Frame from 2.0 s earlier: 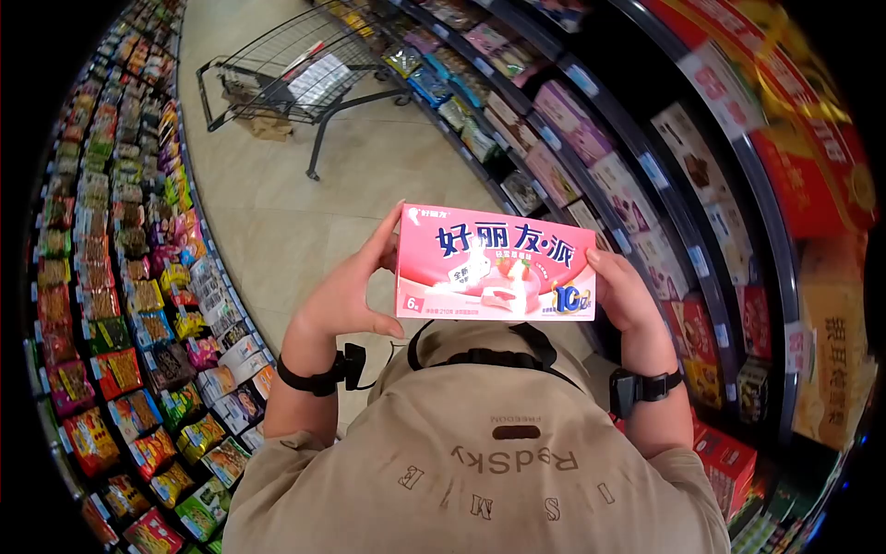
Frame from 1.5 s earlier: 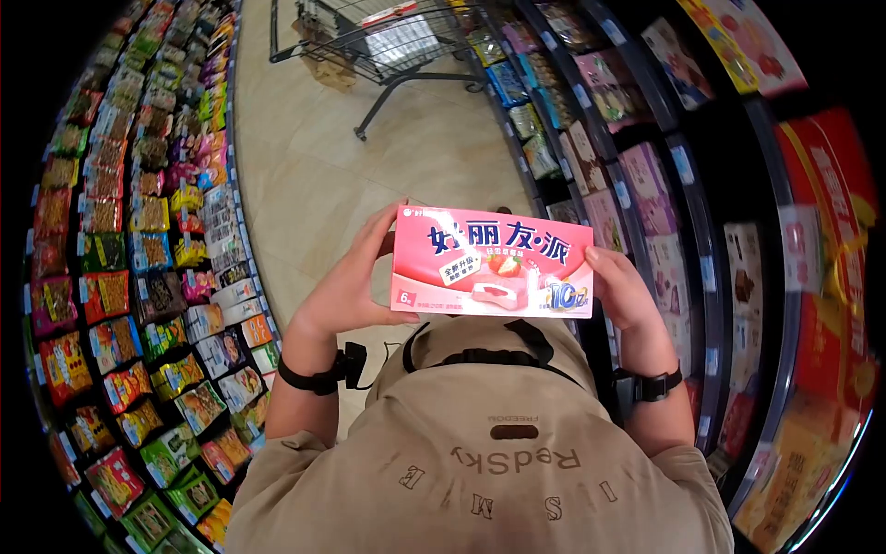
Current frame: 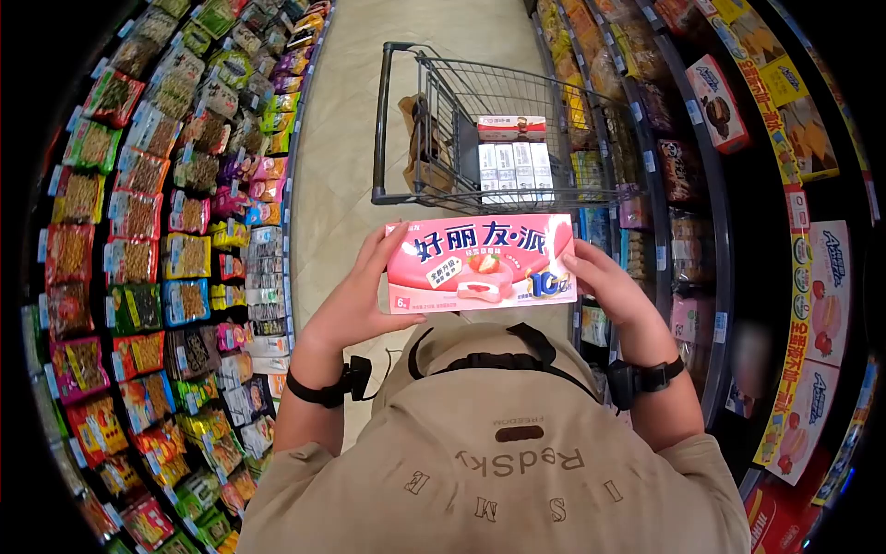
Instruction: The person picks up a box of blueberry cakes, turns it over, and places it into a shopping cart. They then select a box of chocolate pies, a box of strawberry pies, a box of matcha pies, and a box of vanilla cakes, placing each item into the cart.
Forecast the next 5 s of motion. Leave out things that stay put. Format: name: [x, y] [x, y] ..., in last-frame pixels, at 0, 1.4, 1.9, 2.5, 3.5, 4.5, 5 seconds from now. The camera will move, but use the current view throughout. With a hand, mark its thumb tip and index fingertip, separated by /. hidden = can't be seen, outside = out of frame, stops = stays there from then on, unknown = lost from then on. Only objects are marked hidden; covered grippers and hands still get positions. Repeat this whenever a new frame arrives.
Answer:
pink strawberry pie box: [480, 263] [592, 121] [582, 144] [583, 140] [573, 129] stops
left hand: [421, 319]/[407, 222] [576, 102]/[565, 92] [557, 127]/[562, 115] [567, 133]/[572, 117] [551, 128]/[552, 114] [527, 130]/[527, 113] [520, 137]/[522, 122]
right hand: [563, 253]/[548, 249] [626, 109]/[618, 114] [604, 154]/[603, 145] [604, 146]/[609, 144] [588, 130]/[599, 134] [557, 132]/[547, 135] [592, 151]/[582, 148]

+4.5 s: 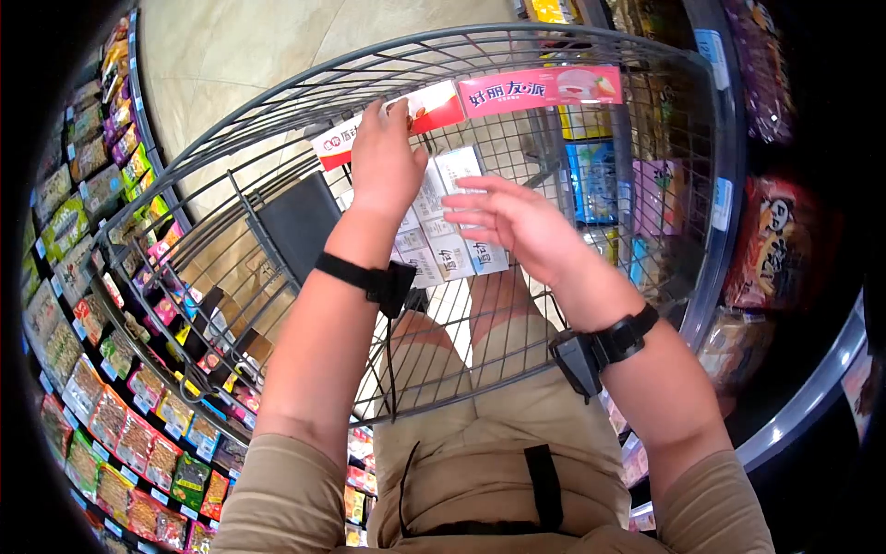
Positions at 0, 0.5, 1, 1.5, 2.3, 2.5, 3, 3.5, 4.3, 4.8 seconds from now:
left hand: [416, 142]/[403, 97] [368, 369]/[355, 336] [306, 482]/[300, 479] [318, 493]/[318, 492] [557, 531]/[566, 530] [571, 532]/[578, 531] [580, 540]/[584, 538] unknown
right hand: [483, 189]/[462, 178] [554, 403]/[533, 368] [536, 530]/[533, 516] outside/[538, 552] [528, 540]/[531, 535] [520, 537]/[524, 533] [504, 540]/[508, 537] [523, 549]/[526, 547] [554, 539]/[557, 536] [585, 552]/[589, 550]

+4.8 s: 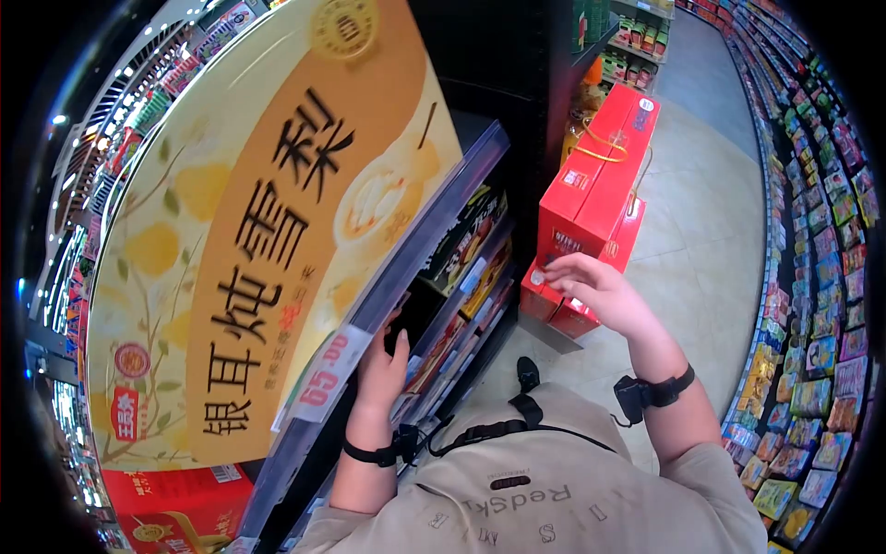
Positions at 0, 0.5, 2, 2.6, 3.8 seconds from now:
dark green matcha pie box: [461, 242] [459, 246] [423, 450] outside outside
left hand: [403, 331]/[395, 310] [437, 279]/[408, 259] [394, 508]/[366, 488] outside outside
right hand: [565, 280]/[551, 267] [501, 256]/[478, 229] [453, 416]/[411, 408] outside outside

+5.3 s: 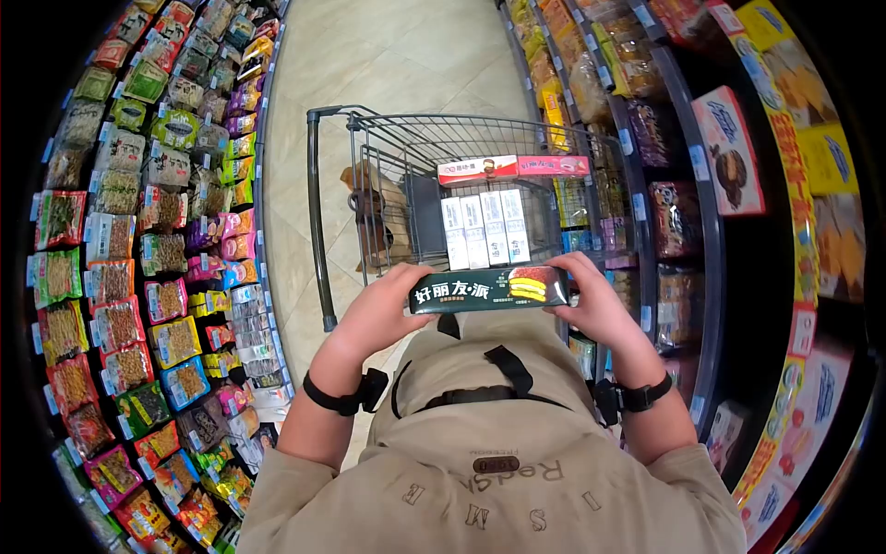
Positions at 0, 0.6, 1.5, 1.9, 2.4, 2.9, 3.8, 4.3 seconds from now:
dark green matcha pie box: [489, 289] [494, 181] [487, 175] [486, 176] [484, 175] [483, 176] [482, 181] [482, 183]
left hand: [433, 314]/[434, 272] [456, 192]/[458, 168] [453, 184]/[451, 164] [454, 186]/[451, 168] [452, 182]/[446, 164] [450, 185]/[444, 165] [456, 192]/[446, 174] [463, 194]/[458, 184]
right hand: [554, 304]/[549, 259] [534, 194]/[532, 169] [523, 179]/[518, 158] [521, 179]/[518, 158] [517, 175]/[515, 156] [517, 175]/[513, 158] [513, 186]/[511, 165] [512, 182]/[524, 179]

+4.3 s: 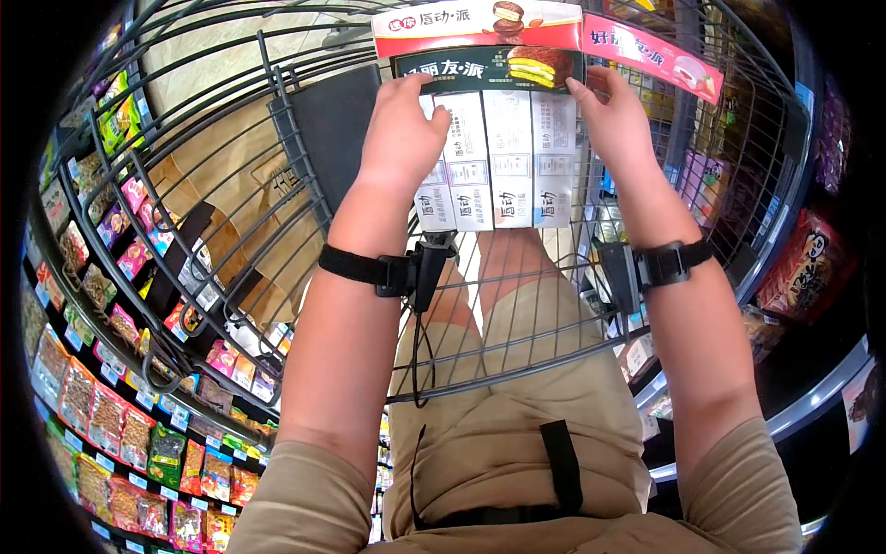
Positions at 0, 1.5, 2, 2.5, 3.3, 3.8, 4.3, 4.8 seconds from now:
dark green matcha pie box: [486, 69] [459, 64] stops
white and blue vanilla cake box: [555, 158] [555, 158] [568, 144] [586, 165] outside outside outside [644, 533]
left hand: [438, 104]/[424, 75] [545, 166]/[537, 150] [548, 152]/[553, 147] [545, 161]/[547, 155] outside outside outside/[588, 551] [661, 527]/[667, 505]
right hand: [564, 79]/[588, 66] [558, 163]/[568, 137] [545, 155]/[581, 113] [578, 167]/[609, 144] outside outside outside/[627, 530] [637, 523]/[641, 502]

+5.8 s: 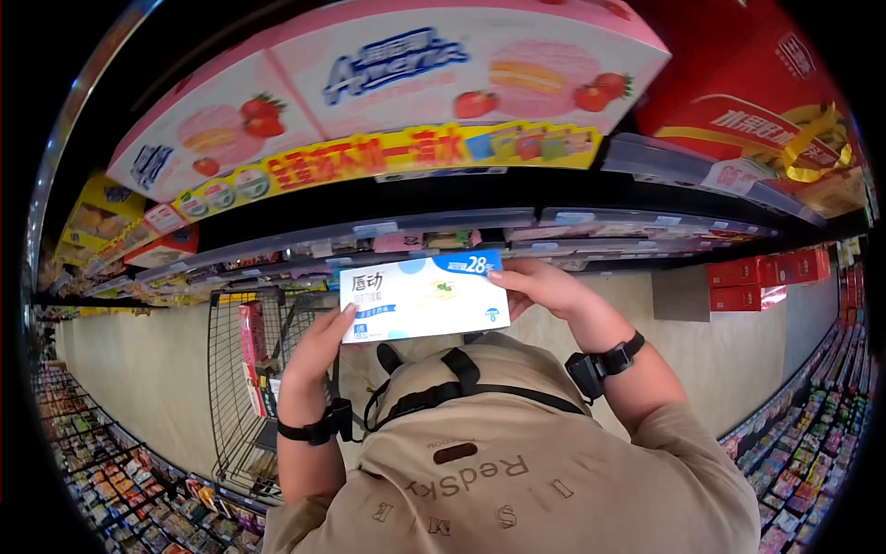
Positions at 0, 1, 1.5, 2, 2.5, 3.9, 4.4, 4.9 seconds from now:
white and blue vanilla cake box: [424, 296] [288, 314] [385, 320] [605, 371] [673, 396] [740, 235] [749, 220] [737, 207]
left hand: [352, 306]/[367, 317] [234, 300]/[255, 309] [309, 281]/[331, 294] [570, 326]/[558, 334] [676, 359]/[657, 352] [719, 207]/[707, 191] [736, 217]/[727, 205] [727, 213]/[720, 198]
right hand: [490, 270]/[482, 285] [323, 307]/[339, 324] [462, 329]/[450, 342] [654, 390]/[623, 399] [691, 426]/[668, 423] [757, 259]/[753, 246] [764, 229]/[761, 213] [748, 215]/[747, 201]

